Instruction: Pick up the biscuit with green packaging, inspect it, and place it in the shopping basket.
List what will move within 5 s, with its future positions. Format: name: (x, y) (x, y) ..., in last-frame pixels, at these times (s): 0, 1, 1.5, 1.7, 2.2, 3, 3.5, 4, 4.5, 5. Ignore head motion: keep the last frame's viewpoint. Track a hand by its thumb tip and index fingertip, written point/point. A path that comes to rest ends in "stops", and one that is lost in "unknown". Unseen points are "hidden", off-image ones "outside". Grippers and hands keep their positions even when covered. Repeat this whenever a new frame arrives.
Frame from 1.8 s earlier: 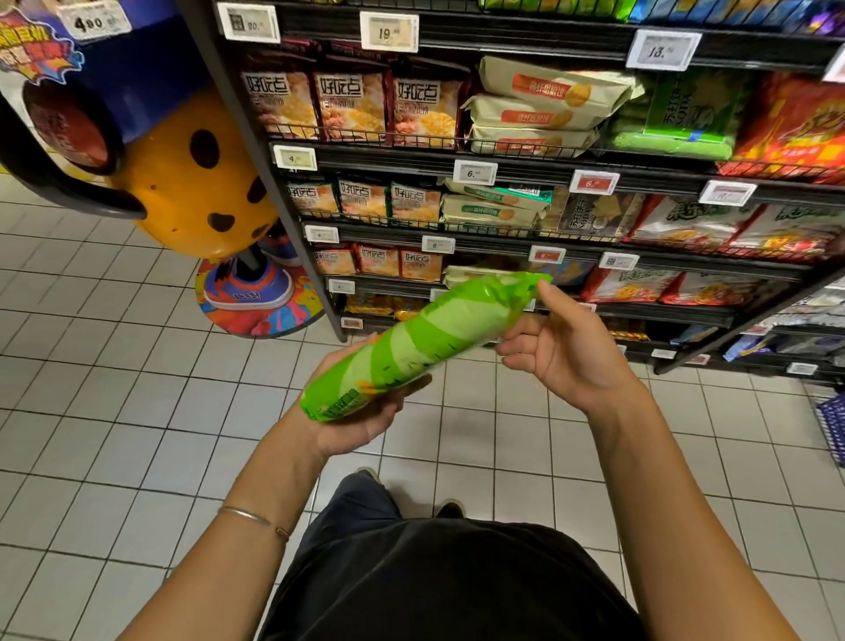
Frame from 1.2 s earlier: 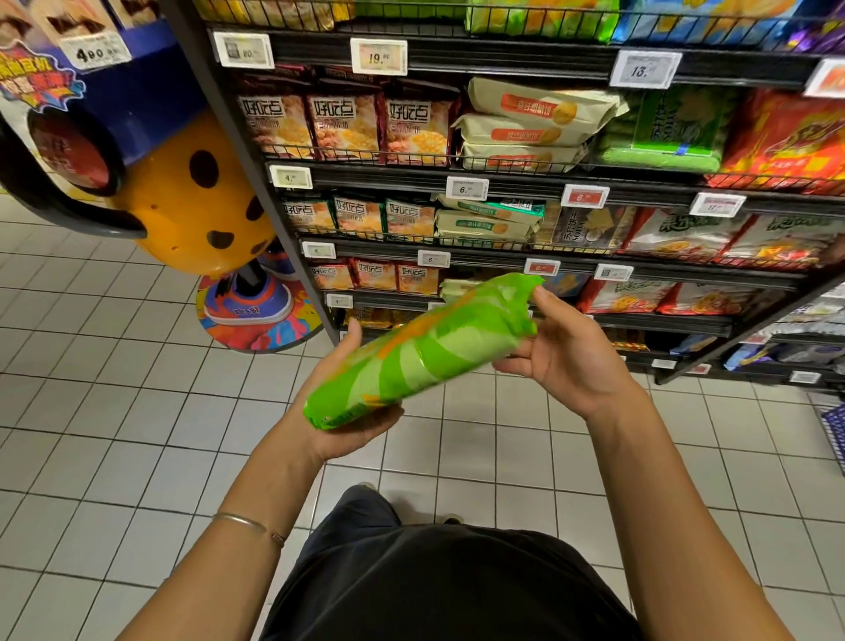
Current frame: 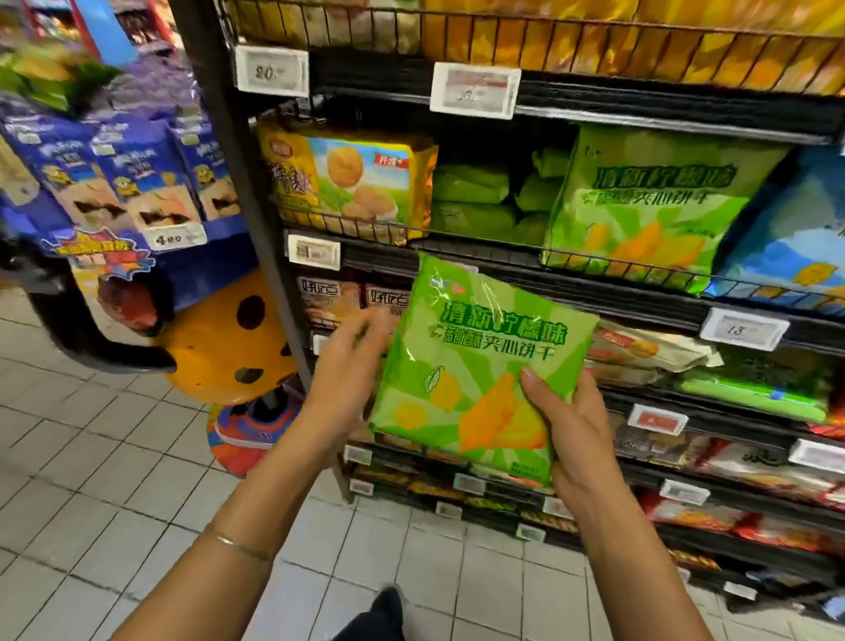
green lemon biscuit pack: (482, 370) (526, 219) (487, 204) (488, 193) (491, 189) (489, 188) (488, 190) (485, 194) (476, 195) (476, 195)
left hand: (387, 314)/(403, 311) (408, 151)/(392, 161) (443, 153)/(392, 161) (444, 147)/(392, 158) (444, 135)/(400, 162) (451, 144)/(404, 158) (442, 145)/(402, 153) (446, 148)/(403, 161) (524, 234)/(500, 192) (615, 236)/(563, 196)
right hand: (521, 377)/(538, 355) (531, 199)/(591, 200) (510, 175)/(535, 185) (515, 156)/(552, 179) (539, 156)/(562, 169) (529, 180)/(554, 191) (548, 181)/(555, 185) (564, 204)/(572, 187) (662, 247)/(684, 230) (702, 235)/(725, 231)

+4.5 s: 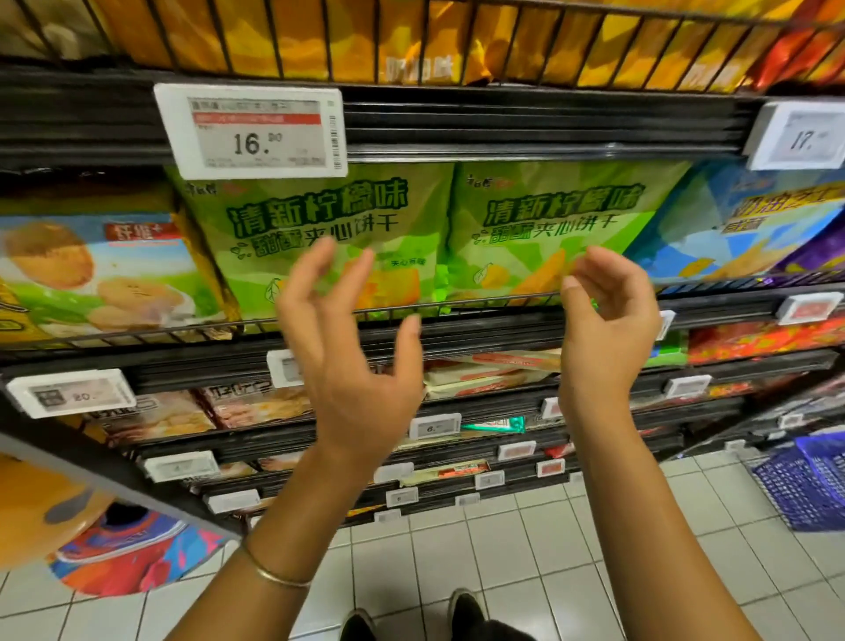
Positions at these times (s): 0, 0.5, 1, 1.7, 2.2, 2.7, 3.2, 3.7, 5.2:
green lemon biscuit pack: (554, 231) (554, 231) (592, 229) (578, 230) (598, 235) (597, 319) (546, 442) (514, 556) outside
left hand: (406, 311)/(357, 261) (518, 289)/(440, 240) (537, 266)/(470, 222) (540, 281)/(451, 224) (519, 262)/(447, 214) (521, 327)/(477, 315) (435, 427)/(431, 421) (366, 565)/(391, 571) outside
right hand: (567, 283)/(585, 257) (600, 255)/(615, 237) (622, 228)/(622, 224) (613, 232)/(608, 233) (644, 200)/(624, 212) (624, 309)/(614, 294) (596, 398)/(602, 413) (587, 478)/(593, 496) outside

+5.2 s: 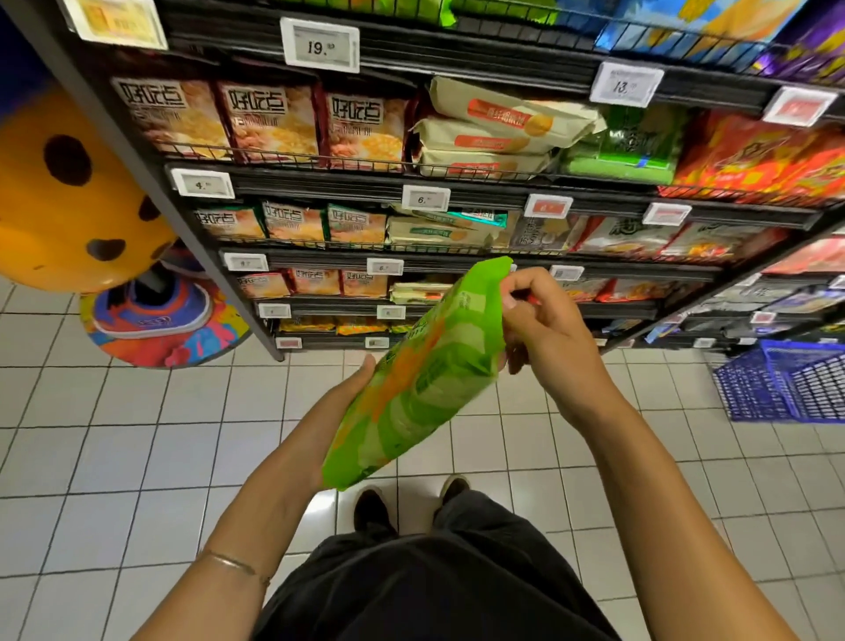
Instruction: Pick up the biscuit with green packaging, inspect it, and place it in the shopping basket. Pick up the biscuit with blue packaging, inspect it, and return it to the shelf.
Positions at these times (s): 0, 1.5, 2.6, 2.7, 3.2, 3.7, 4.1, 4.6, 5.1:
green lemon biscuit pack: (420, 377) (803, 416) outside outside outside (766, 393) (749, 397) stops
left hand: (372, 354)/(410, 379) outside/(838, 452) outside outside outside (782, 383)/(792, 382) (823, 372)/(826, 373) outside outside
right hand: (503, 293)/(497, 301) outside outside outside outside (807, 379)/(808, 381) outside/(835, 377) outside outside

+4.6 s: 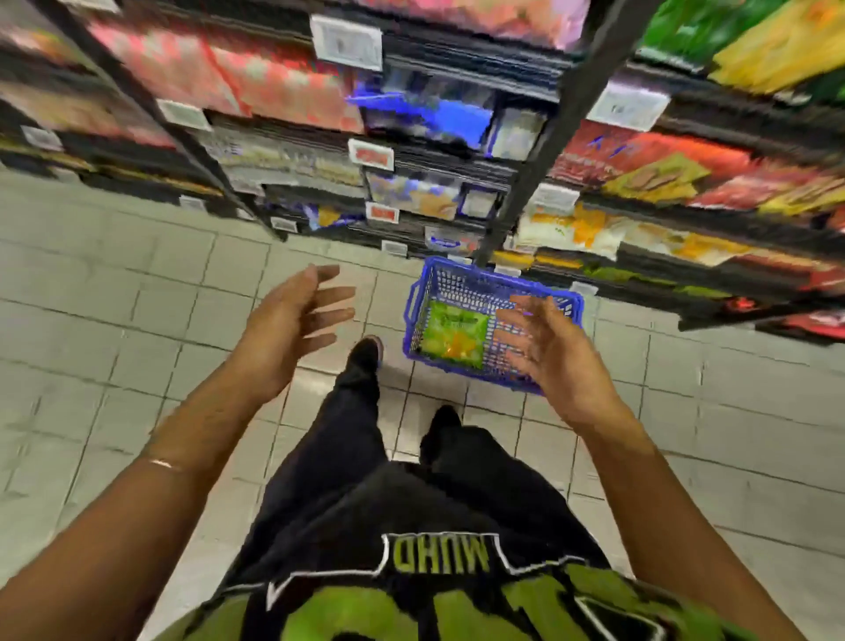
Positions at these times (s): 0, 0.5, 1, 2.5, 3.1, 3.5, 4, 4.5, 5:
left hand: (308, 266)/(337, 267) outside/(62, 363) outside outside outside outside outside outside outside
right hand: (540, 304)/(510, 307) (307, 268)/(298, 285) (60, 150)/(76, 178) outside outside outside outside outside outside

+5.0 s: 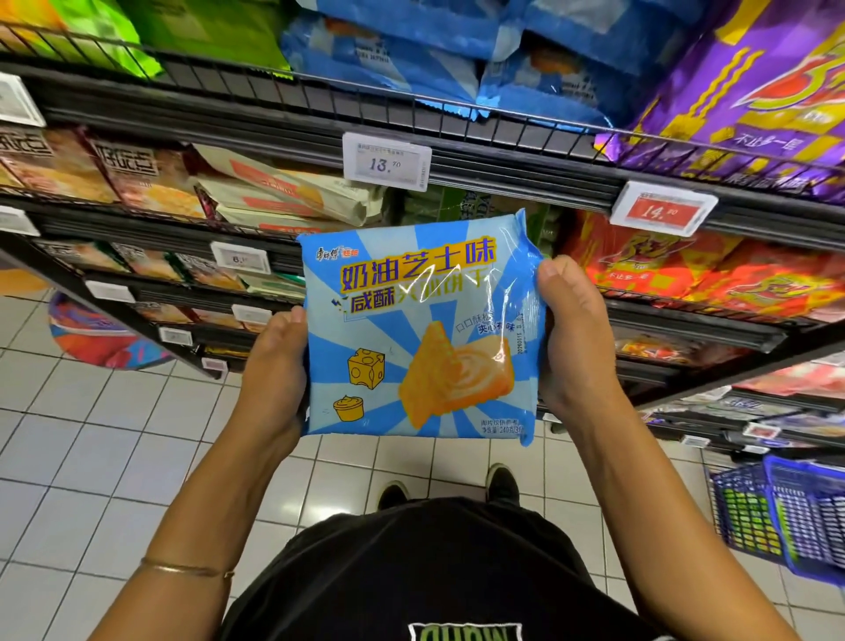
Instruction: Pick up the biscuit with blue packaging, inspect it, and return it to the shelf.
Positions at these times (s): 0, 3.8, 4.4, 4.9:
blue cream cheese biscuit pack: (422, 330) (432, 363) (427, 364) (422, 350)
left hand: (309, 304)/(322, 325) (322, 330)/(378, 351) (324, 326)/(357, 327) (362, 344)/(373, 324)
right hand: (533, 269)/(533, 298) (511, 307)/(483, 307) (513, 327)/(524, 344) (497, 347)/(505, 358)

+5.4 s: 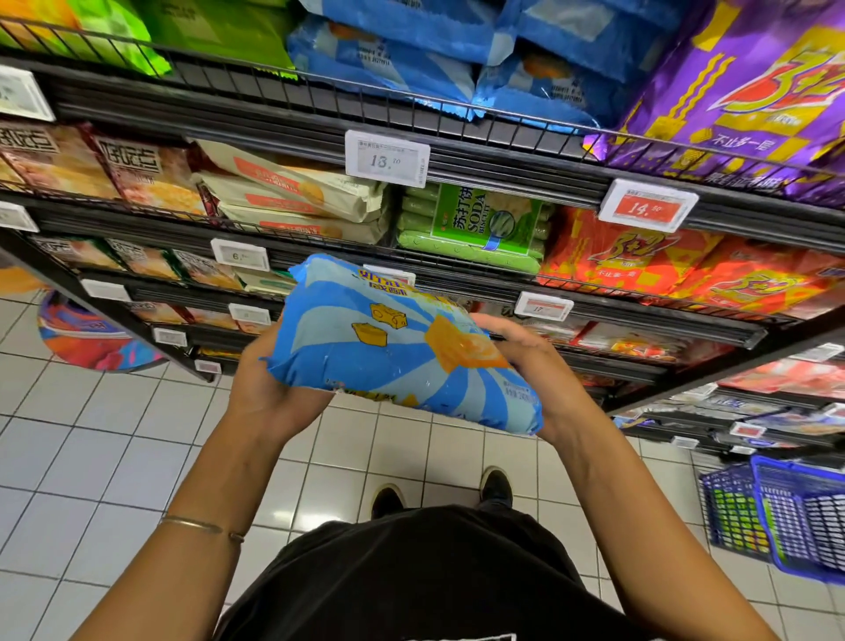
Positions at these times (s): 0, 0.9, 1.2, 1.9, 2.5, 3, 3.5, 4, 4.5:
blue cream cheese biscuit pack: (407, 350) (430, 326) (427, 336) (401, 341) (415, 359) (411, 356) (399, 377) (402, 378) (414, 346)
left hand: (316, 299)/(338, 295) (315, 328)/(345, 311) (312, 324)/(352, 306) (353, 322)/(331, 293) (345, 331)/(349, 305) (291, 314)/(323, 304) (285, 314)/(313, 297) (301, 310)/(321, 303) (289, 321)/(373, 326)
right hand: (481, 352)/(463, 321) (497, 318)/(477, 313) (487, 323)/(465, 321) (507, 327)/(455, 342) (506, 335)/(475, 324) (509, 328)/(476, 317) (478, 334)/(459, 339) (485, 317)/(463, 305) (482, 275)/(465, 280)

